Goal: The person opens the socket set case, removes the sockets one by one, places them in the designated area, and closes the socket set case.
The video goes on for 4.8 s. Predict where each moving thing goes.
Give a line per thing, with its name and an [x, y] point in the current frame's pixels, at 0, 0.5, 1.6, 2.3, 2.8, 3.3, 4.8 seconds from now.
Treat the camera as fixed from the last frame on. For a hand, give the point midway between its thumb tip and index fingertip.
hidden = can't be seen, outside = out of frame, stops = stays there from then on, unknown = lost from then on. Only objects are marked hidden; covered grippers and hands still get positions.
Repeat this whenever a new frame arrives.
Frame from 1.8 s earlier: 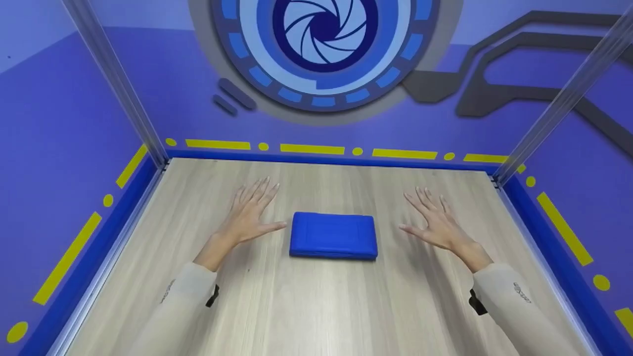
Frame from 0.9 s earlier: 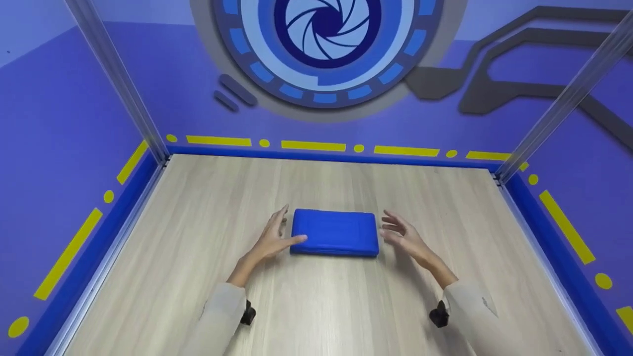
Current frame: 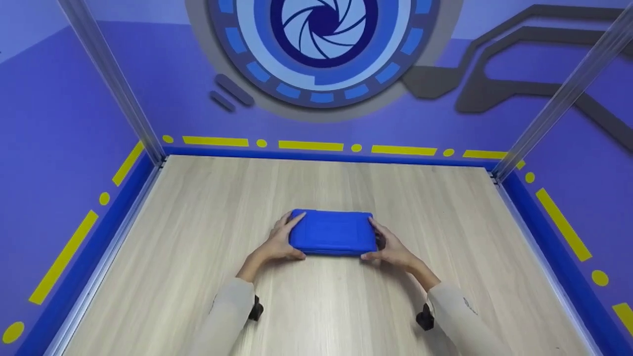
right hand: [368, 240] [368, 241] [372, 228] [363, 250] [341, 246] [338, 242] [350, 262]

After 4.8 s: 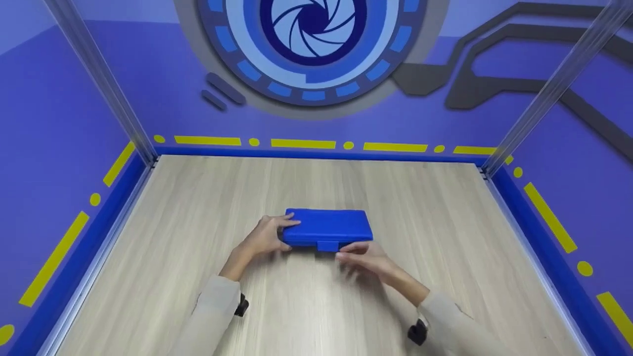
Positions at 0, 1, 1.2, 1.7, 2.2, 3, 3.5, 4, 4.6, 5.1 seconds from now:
left hand: [300, 238] [294, 238] [296, 238] [299, 236] [296, 225] [296, 237] [298, 239] [298, 242] [298, 247] [296, 252]
right hand: [343, 258] [366, 245] [367, 243] [367, 241] [370, 225] [371, 208] [367, 217] [366, 224] [364, 234] [364, 239]

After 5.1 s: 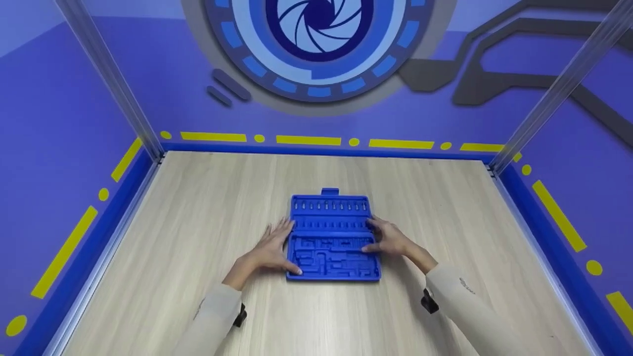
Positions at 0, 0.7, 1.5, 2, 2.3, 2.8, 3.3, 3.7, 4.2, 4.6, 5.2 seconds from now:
blue plastic socket set case: [332, 237] [331, 247] stops
small metal bit socket: [297, 206] [297, 206] [297, 206] [297, 206] [297, 206] [299, 197] [296, 199] [295, 201] [294, 205] [292, 205] [310, 206]
left hand: [301, 248] [296, 256] stops
right hand: [369, 236] [374, 249] [364, 229] [331, 222] [308, 218] [297, 215] [295, 217] [296, 218] [294, 218] [296, 216] [315, 210]

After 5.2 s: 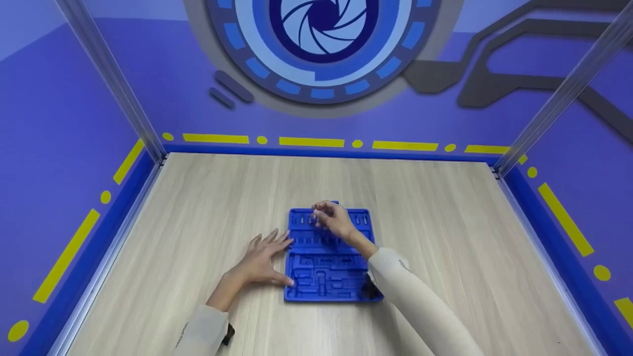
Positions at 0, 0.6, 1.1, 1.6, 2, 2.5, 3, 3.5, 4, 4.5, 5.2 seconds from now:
small metal bit socket: [315, 214] [348, 217] [378, 225] [383, 235] stops
right hand: [318, 213] [349, 215] [378, 227] [385, 238] [385, 241] [385, 241] [385, 241] [388, 238] [375, 224] [320, 225] [307, 221]

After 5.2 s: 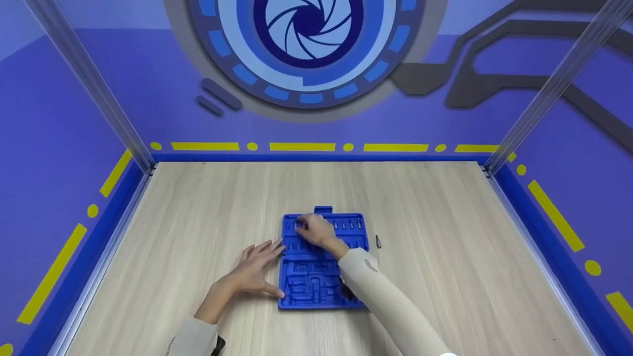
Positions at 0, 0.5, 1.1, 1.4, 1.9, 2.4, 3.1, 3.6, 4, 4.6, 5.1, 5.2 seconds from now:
small metal bit socket: [297, 225] [296, 226] [296, 225] [296, 224] [309, 224] [341, 226] [366, 228] [382, 233] [387, 238] stops
right hand: [300, 227] [300, 228] [298, 227] [298, 225] [312, 224] [341, 224] [367, 232] [382, 233] [390, 240] stops

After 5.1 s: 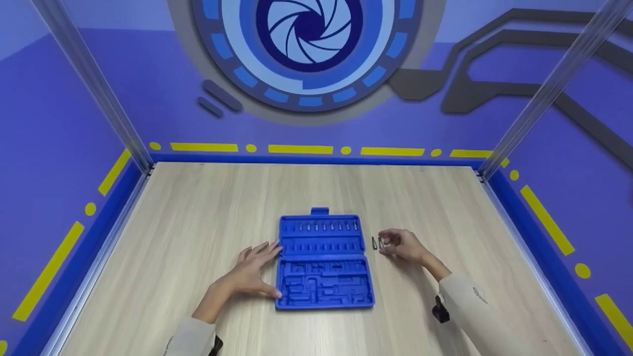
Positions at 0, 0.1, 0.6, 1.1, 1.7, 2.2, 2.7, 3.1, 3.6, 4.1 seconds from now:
small metal bit socket: [301, 227] [301, 227] [301, 227] [301, 227] [301, 228] [301, 227] [300, 227] [304, 225] [326, 228] [359, 232]
right hand: [383, 246] [386, 244] [364, 230] [327, 228] [306, 228] [305, 228] [303, 230] [306, 229] [330, 233] [361, 236]

